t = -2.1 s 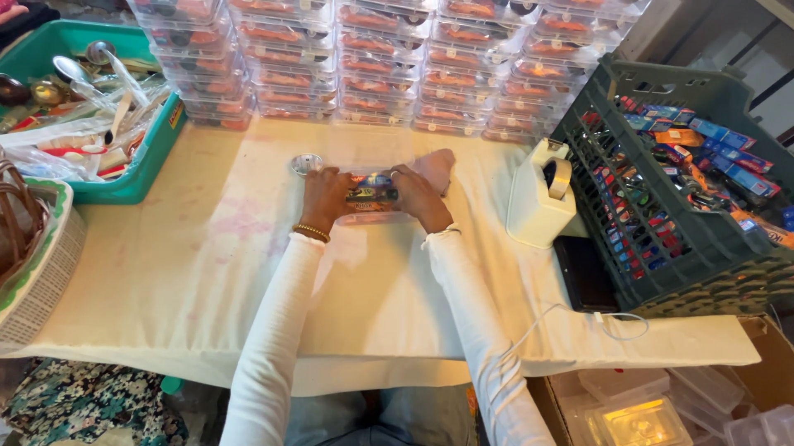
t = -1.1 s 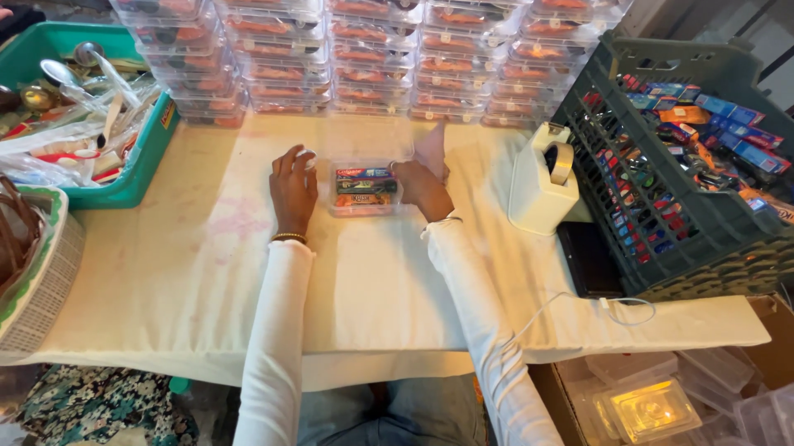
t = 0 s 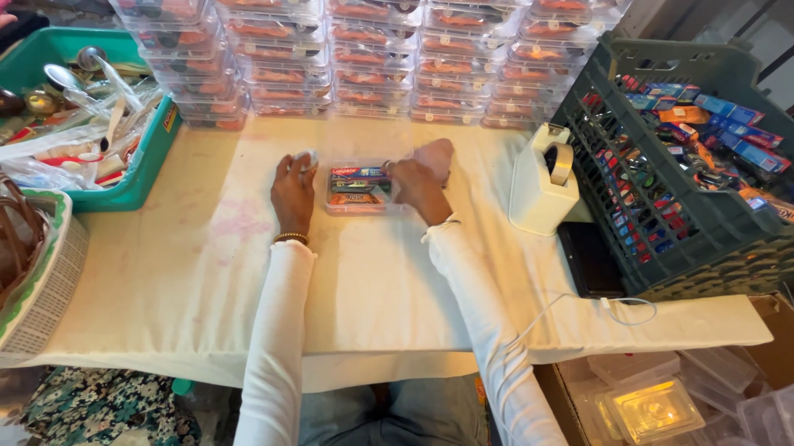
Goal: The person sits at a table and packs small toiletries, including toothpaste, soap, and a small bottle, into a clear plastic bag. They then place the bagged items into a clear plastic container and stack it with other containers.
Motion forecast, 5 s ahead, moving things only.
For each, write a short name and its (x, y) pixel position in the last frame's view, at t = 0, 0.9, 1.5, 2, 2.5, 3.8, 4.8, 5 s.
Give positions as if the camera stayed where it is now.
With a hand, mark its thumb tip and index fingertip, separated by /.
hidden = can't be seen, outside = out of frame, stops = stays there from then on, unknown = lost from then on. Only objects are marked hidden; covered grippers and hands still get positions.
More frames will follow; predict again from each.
clear plastic container with lid: (366, 190) (372, 184) (370, 173) (373, 170) (367, 172) (364, 176) (226, 58) outside
bundle of toiletries: (359, 185) (355, 179) (350, 175) (368, 163) (357, 171) (353, 175) (209, 55) (203, 5)
small round silver tin: (306, 160) (405, 192) (401, 186) (397, 180) (394, 178) (389, 181) (283, 70) (274, 23)
left hand: (311, 168)/(307, 156) (401, 214)/(408, 189) (392, 203)/(401, 181) (376, 182)/(367, 165) (329, 167)/(308, 153) (326, 174)/(318, 173) (214, 103)/(167, 79) outside
right hand: (394, 192)/(385, 169) (412, 156)/(416, 147) (440, 142)/(418, 134) (412, 159)/(409, 150) (406, 171)/(408, 148) (401, 177)/(405, 153) (402, 159)/(399, 153) (392, 173)/(391, 164)

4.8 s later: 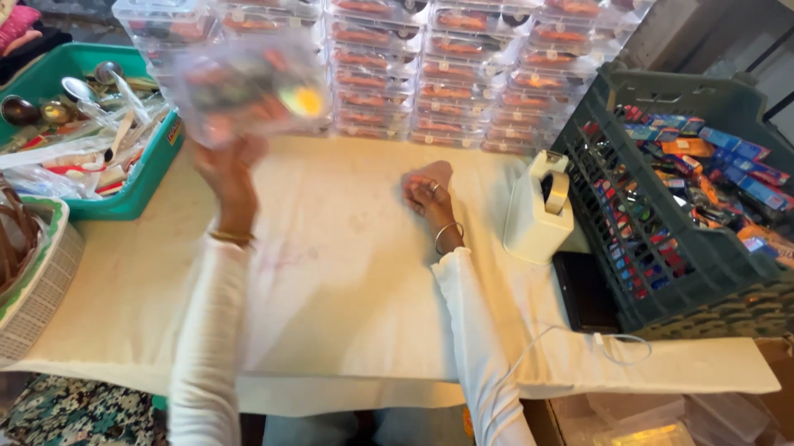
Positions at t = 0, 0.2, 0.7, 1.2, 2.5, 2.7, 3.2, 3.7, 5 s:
clear plastic container with lid: (252, 89) outside outside outside hidden hidden hidden hidden hidden
bundle of toiletries: (236, 87) (234, 41) outside outside hidden hidden hidden hidden hidden
small round silver tin: (304, 100) (298, 55) outside outside hidden hidden hidden hidden hidden
left hand: (237, 131)/(196, 107) outside outside outside (409, 222)/(410, 203) (407, 225)/(408, 206) (408, 224)/(408, 206) (405, 226)/(405, 208) (393, 205)/(390, 192)
right hand: (415, 186)/(413, 180) (405, 199)/(404, 190) (397, 212)/(396, 210) (397, 212)/(396, 211) (640, 189)/(638, 200) (637, 185)/(626, 196) (650, 162)/(667, 157) (634, 179)/(638, 176) (489, 126)/(483, 114)

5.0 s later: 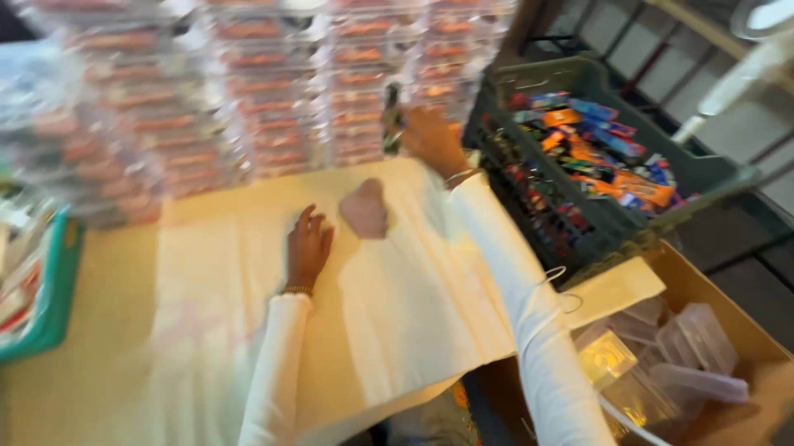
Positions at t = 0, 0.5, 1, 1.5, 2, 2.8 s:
small dark green bottle: (392, 118) (267, 226) (257, 226) (239, 249) stops
left hand: (327, 226)/(320, 214) (280, 214)/(263, 204) (284, 231)/(255, 211) outside outside outside
right hand: (399, 131)/(390, 121) (297, 230)/(299, 197) (331, 206)/(326, 194) (338, 208)/(346, 192) (355, 226)/(358, 203) (345, 223)/(349, 198)

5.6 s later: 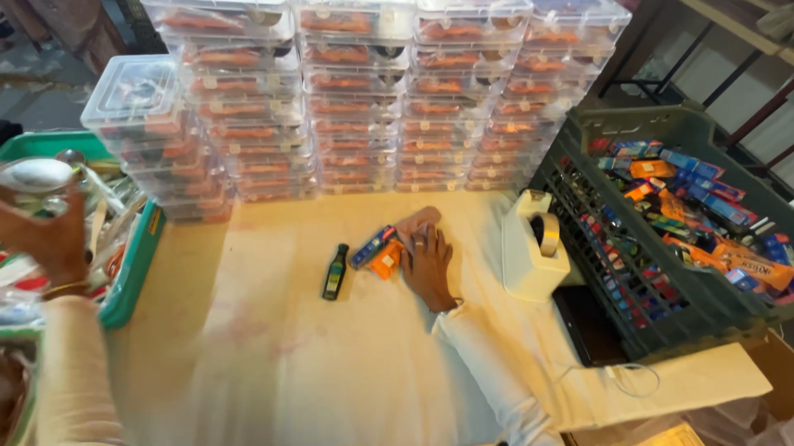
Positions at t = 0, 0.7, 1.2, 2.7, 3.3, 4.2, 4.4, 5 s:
pink cloth: (419, 223) (436, 230) (389, 262) (385, 266) (391, 260) (378, 273) stops
round shiny metal tin: (35, 178) (364, 248) hidden hidden (376, 246) (363, 249) stops
left hand: (92, 192)/(16, 178) (353, 233)/(373, 239) (373, 251)/(374, 236) (377, 254)/(370, 237) (378, 254)/(373, 243) (369, 251)/(373, 240) (359, 244)/(372, 246) (356, 241)/(373, 254)
right hand: (405, 252)/(418, 229) (437, 232)/(443, 229) (392, 264)/(392, 257) (379, 267)/(374, 253) (403, 257)/(382, 232) (376, 275)/(379, 236) (360, 294)/(364, 250) (368, 284)/(374, 241)

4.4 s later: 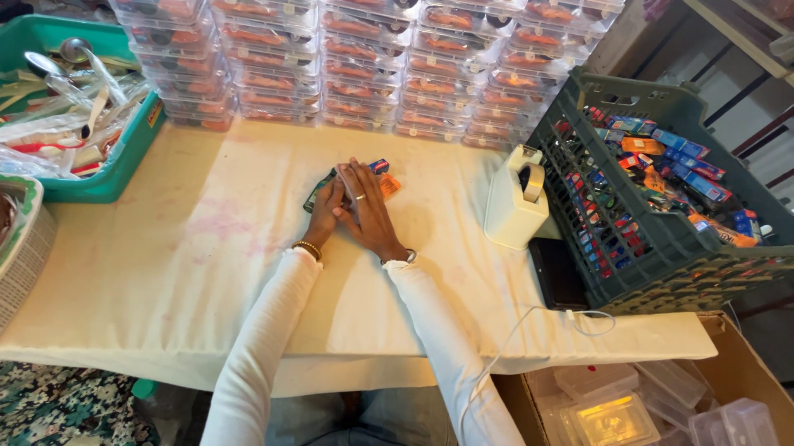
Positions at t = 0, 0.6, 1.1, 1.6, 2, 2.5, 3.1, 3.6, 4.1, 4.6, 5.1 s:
pink cloth: (346, 183) (347, 183) (355, 179) (343, 181) (362, 177) (345, 183) (344, 183) (353, 178) (362, 175) (344, 183) (340, 180)
round shiny metal tin: (345, 184) (347, 184) (348, 183) (352, 181) (355, 180) hidden hidden (347, 180) (353, 177) (331, 165) (326, 171)
left hand: (341, 177)/(353, 184) (339, 175)/(354, 194) (347, 179)/(359, 186) (334, 173)/(357, 189) (360, 190)/(362, 176) (349, 186)/(360, 193) (335, 172)/(350, 197) (341, 177)/(352, 188) (356, 192)/(352, 167) (339, 175)/(334, 157) (306, 165)/(335, 184)
right hand: (332, 207)/(343, 166) (342, 198)/(353, 160) (335, 206)/(354, 162) (328, 211)/(345, 165) (343, 197)/(364, 157) (330, 210)/(346, 165) (330, 210)/(351, 161) (337, 202)/(359, 157) (345, 195)/(365, 157) (348, 197)/(349, 163) (362, 202)/(339, 169)

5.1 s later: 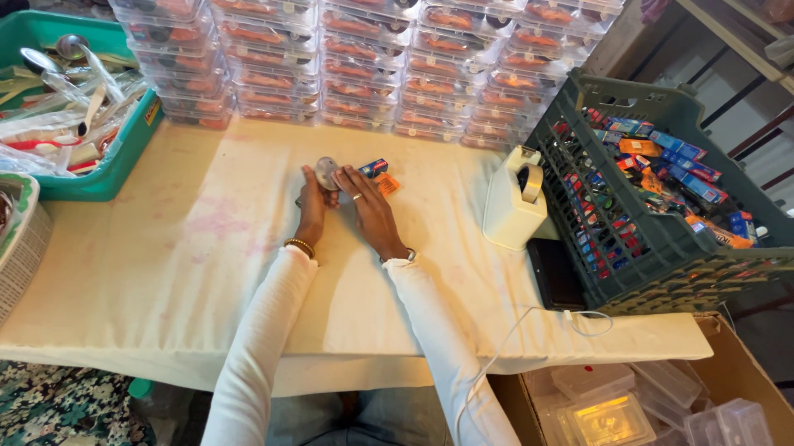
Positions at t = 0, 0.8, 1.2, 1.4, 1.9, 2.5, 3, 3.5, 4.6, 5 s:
pink cloth: (340, 182) (338, 180) (349, 178) (351, 178) (345, 180) (358, 179) (359, 178) (347, 179) stops
round shiny metal tin: (326, 172) (334, 180) (343, 184) (343, 178) (331, 167) (349, 181) (350, 184) (342, 184) stops
left hand: (306, 167)/(335, 186) (327, 175)/(341, 190) (338, 175)/(349, 190) (340, 176)/(350, 177) (339, 181)/(329, 157) (353, 194)/(347, 165) (351, 191)/(352, 172) (335, 175)/(346, 200) (340, 180)/(345, 170) (340, 180)/(344, 172)
right hand: (362, 203)/(339, 171) (353, 204)/(338, 170) (362, 199)/(353, 165) (363, 199)/(357, 166) (356, 207)/(349, 167) (366, 196)/(358, 165) (368, 197)/(359, 164) (362, 202)/(349, 168) (362, 196)/(355, 163) (365, 198)/(357, 163)

